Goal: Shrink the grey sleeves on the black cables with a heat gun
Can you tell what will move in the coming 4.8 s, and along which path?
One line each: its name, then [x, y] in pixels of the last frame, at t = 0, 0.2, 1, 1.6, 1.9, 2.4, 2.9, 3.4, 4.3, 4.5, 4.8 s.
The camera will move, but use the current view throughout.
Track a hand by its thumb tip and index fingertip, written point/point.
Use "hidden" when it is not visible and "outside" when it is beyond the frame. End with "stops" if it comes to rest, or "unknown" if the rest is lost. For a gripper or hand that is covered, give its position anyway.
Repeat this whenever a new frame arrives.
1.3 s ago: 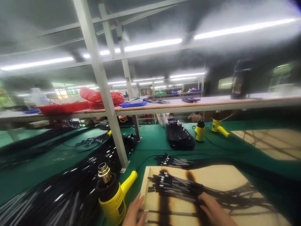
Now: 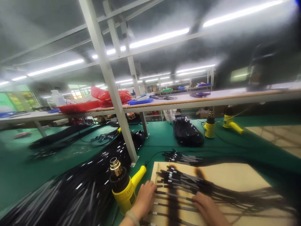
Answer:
bundle of black cables with grey sleeves: [202, 185] [202, 185] [202, 185] [202, 185] [202, 185] [202, 185] [202, 185] [202, 180] [200, 178] stops
right hand: [195, 202]/[193, 204] [194, 202]/[193, 205] [196, 202]/[193, 203] [198, 201]/[195, 202] [196, 200]/[192, 203] [206, 205]/[204, 209] [210, 205]/[206, 204] [210, 192]/[201, 186] [203, 195]/[199, 195] [204, 195]/[201, 194] [200, 195]/[197, 197]

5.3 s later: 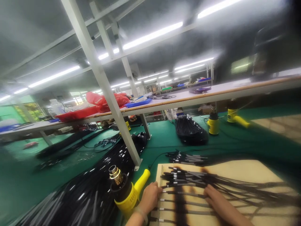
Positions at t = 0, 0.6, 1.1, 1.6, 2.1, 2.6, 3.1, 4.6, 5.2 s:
bundle of black cables with grey sleeves: [207, 179] [207, 179] [207, 179] [207, 176] [207, 172] stops
black cable with grey sleeve: [201, 195] [201, 193] [201, 193] [201, 193] [201, 193] [201, 193] [201, 193] [199, 186] [199, 187]
right hand: [208, 198]/[206, 200] [217, 200]/[213, 202] [215, 188]/[209, 185] [210, 189]/[205, 187] [208, 183]/[205, 183] [209, 185]/[207, 185] [207, 188]/[204, 188] [207, 189]/[203, 190] [210, 190]/[206, 190]

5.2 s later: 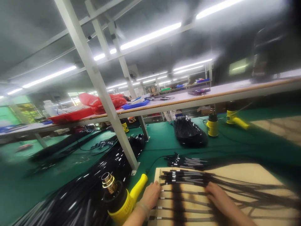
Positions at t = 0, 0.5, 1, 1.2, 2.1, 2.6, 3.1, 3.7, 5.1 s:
left hand: [156, 192]/[160, 194] [160, 189]/[164, 193] [170, 195]/[173, 197] [170, 194]/[173, 198] [171, 195]/[174, 192] [176, 194]/[177, 196] [176, 193]/[176, 197] [180, 191]/[182, 192] [180, 193]/[181, 198]
right hand: [210, 197]/[207, 197] [211, 197]/[207, 197] [212, 197]/[206, 195] [212, 197]/[207, 197] [209, 198]/[204, 194] [200, 194]/[197, 197] [201, 194]/[198, 196] [196, 194]/[193, 194] [190, 193]/[189, 197]

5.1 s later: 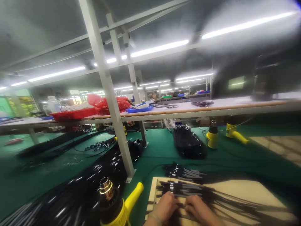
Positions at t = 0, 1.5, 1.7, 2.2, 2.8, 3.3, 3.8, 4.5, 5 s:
left hand: [178, 207]/[180, 213] [173, 208]/[175, 213] [172, 207]/[174, 211] [174, 208]/[177, 211] [173, 208]/[177, 209] [173, 208]/[177, 209] [173, 208]/[177, 210] [153, 203]/[152, 197] [151, 207]/[150, 201]
right hand: [189, 208]/[188, 212] [186, 210]/[184, 212] [187, 209]/[184, 210] [187, 209]/[185, 211] [188, 209]/[185, 211] [188, 209]/[186, 211] [189, 210]/[186, 212] [189, 210]/[186, 213] [181, 211]/[177, 210]

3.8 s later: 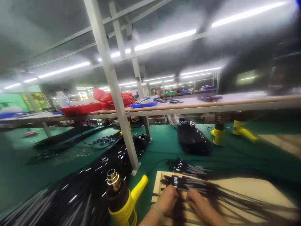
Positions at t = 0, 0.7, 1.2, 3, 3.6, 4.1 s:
left hand: [176, 200]/[180, 202] [156, 195]/[156, 189] [155, 198]/[154, 193] unknown
right hand: [192, 203]/[188, 205] [192, 203]/[189, 205] [183, 203]/[180, 202] [193, 205]/[191, 208] [192, 199]/[188, 205] unknown

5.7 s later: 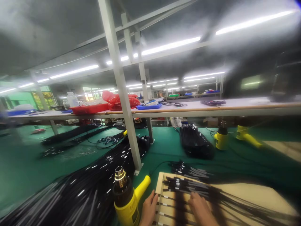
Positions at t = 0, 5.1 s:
black cable with grey sleeve: [201, 205] [201, 196]
left hand: [157, 195]/[156, 192] [161, 186]/[162, 190]
right hand: [194, 203]/[190, 207] [202, 197]/[199, 198]

